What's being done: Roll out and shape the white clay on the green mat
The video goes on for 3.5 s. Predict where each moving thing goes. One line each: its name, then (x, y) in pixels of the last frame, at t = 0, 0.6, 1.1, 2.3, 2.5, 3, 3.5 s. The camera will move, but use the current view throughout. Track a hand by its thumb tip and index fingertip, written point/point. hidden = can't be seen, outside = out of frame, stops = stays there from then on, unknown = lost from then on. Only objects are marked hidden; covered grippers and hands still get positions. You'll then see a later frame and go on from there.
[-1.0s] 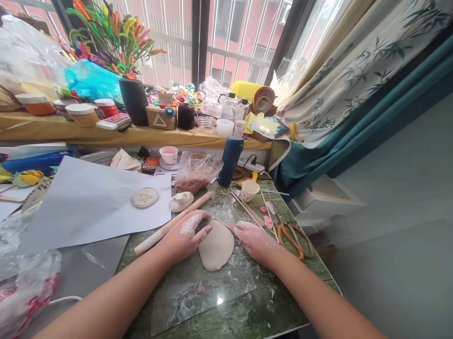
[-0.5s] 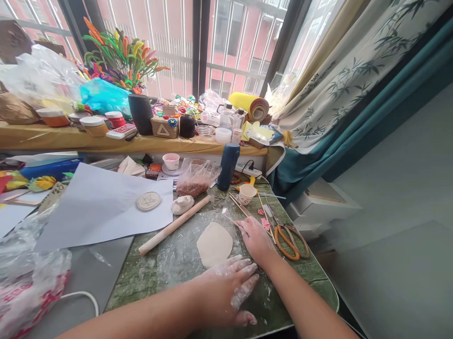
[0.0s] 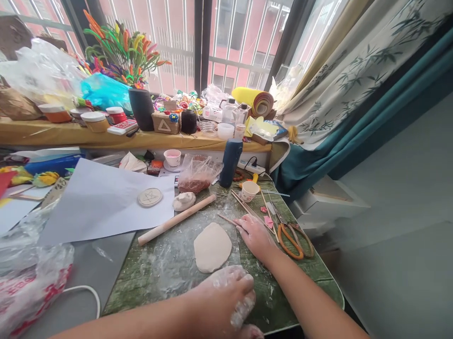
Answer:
thin wooden sculpting tool: (229, 221) (221, 226) (217, 223) (218, 221) (216, 228) (222, 228) (226, 229)
left hand: outside/(251, 308) (263, 311)/(275, 305) (263, 315)/(276, 307) (265, 316)/(274, 313) (264, 315)/(274, 309) (265, 317)/(274, 309) (265, 322)/(274, 314)
right hand: (239, 227)/(233, 224) (238, 234)/(224, 227) (234, 228)/(220, 224) (233, 230)/(220, 226) (232, 234)/(219, 228) (237, 238)/(224, 231) (239, 241)/(227, 235)

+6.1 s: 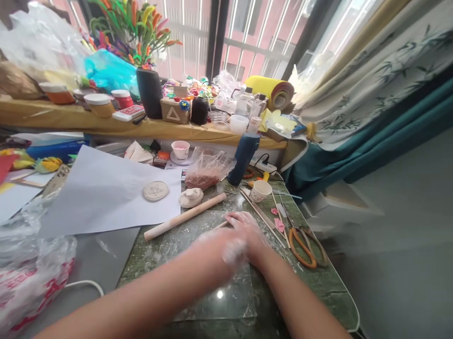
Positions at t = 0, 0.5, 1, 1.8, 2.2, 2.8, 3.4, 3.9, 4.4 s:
thin wooden sculpting tool: (222, 224) (215, 229) (214, 220) (190, 235) (193, 245) (198, 240) (203, 241) (199, 237) (215, 228)
right hand: (236, 232)/(222, 219) (233, 231)/(221, 221) (233, 223)/(226, 222) (237, 228)/(231, 223) (236, 231)/(230, 226) (239, 235)/(225, 225) (235, 234)/(223, 226) stops

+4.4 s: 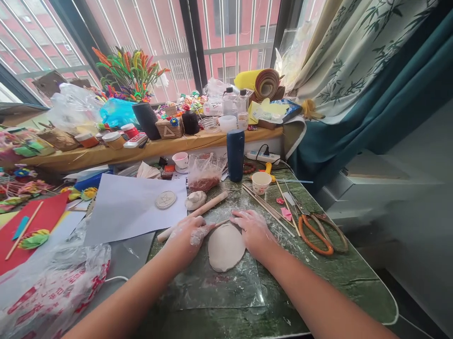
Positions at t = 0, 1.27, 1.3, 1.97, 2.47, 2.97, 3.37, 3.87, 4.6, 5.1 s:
thin wooden sculpting tool: (217, 224) (225, 219) (225, 218) (211, 233) (199, 246) (210, 244) (210, 254) (214, 257) (210, 248) (209, 243)
left hand: (207, 231)/(217, 228) (214, 222)/(222, 223) (212, 222)/(221, 223) unknown
right hand: (239, 226)/(227, 221) (245, 225)/(230, 220) (245, 225)/(230, 218) (243, 225)/(232, 218) (245, 225)/(231, 219) (219, 272)/(210, 245) (221, 299)/(211, 259) (226, 315)/(216, 266) (217, 300)/(211, 254) (210, 293)/(211, 246)

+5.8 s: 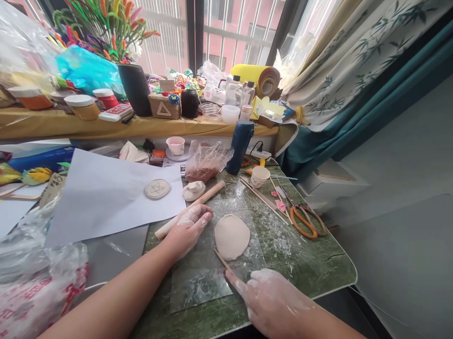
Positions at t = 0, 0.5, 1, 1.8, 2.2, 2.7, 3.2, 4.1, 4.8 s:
thin wooden sculpting tool: (223, 261) (218, 256) (219, 253) (219, 243) (228, 259) (229, 256) (228, 253) (217, 242) (215, 239)
flat round white clay slab: (232, 236) (232, 236) (232, 236) (231, 227) stops
left hand: (210, 214)/(212, 215) (211, 215)/(214, 216) (212, 215)/(213, 216) (210, 217)/(213, 217) (205, 225)/(218, 216) (204, 223)/(217, 213) stops
right hand: (251, 304)/(228, 273) (241, 298)/(225, 266) (241, 303)/(224, 260) (242, 290)/(222, 256) (262, 296)/(235, 263) (257, 299)/(234, 260) (253, 295)/(230, 261) (238, 290)/(218, 248) (234, 282)/(216, 243)

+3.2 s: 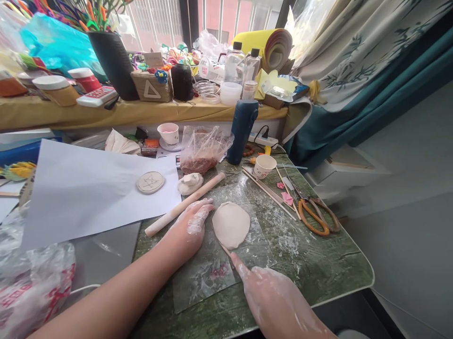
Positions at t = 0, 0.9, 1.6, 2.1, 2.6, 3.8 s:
thin wooden sculpting tool: (227, 251) (216, 241) (213, 237) (230, 250) (230, 247) (238, 248)
right hand: (254, 297)/(230, 261) (238, 292)/(216, 247) (233, 285)/(215, 241) (265, 280)/(233, 252) (264, 274)/(233, 251) (264, 262)/(242, 249)

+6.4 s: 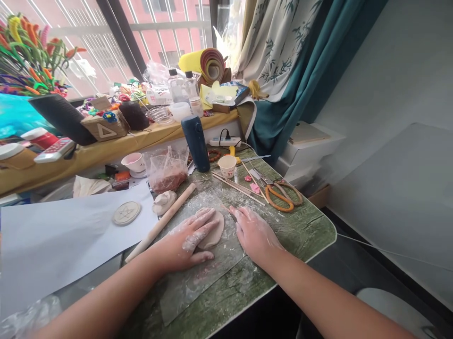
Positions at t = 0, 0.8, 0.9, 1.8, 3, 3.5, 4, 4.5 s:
thin wooden sculpting tool: (228, 208) (228, 208) (229, 208) (235, 205) (241, 201) (240, 202) (238, 203) (236, 203)
left hand: (212, 255)/(221, 221) (211, 251)/(222, 220) (212, 248)/(223, 222) (208, 210)/(212, 200) (219, 220)/(223, 207) (218, 232)/(219, 210) (220, 243)/(219, 212) (218, 240)/(219, 213)
right hand: (239, 223)/(231, 208) (243, 227)/(231, 208) (243, 227)/(231, 208) (246, 220)/(235, 205) (249, 216)/(240, 201) (248, 217)/(239, 202) stops

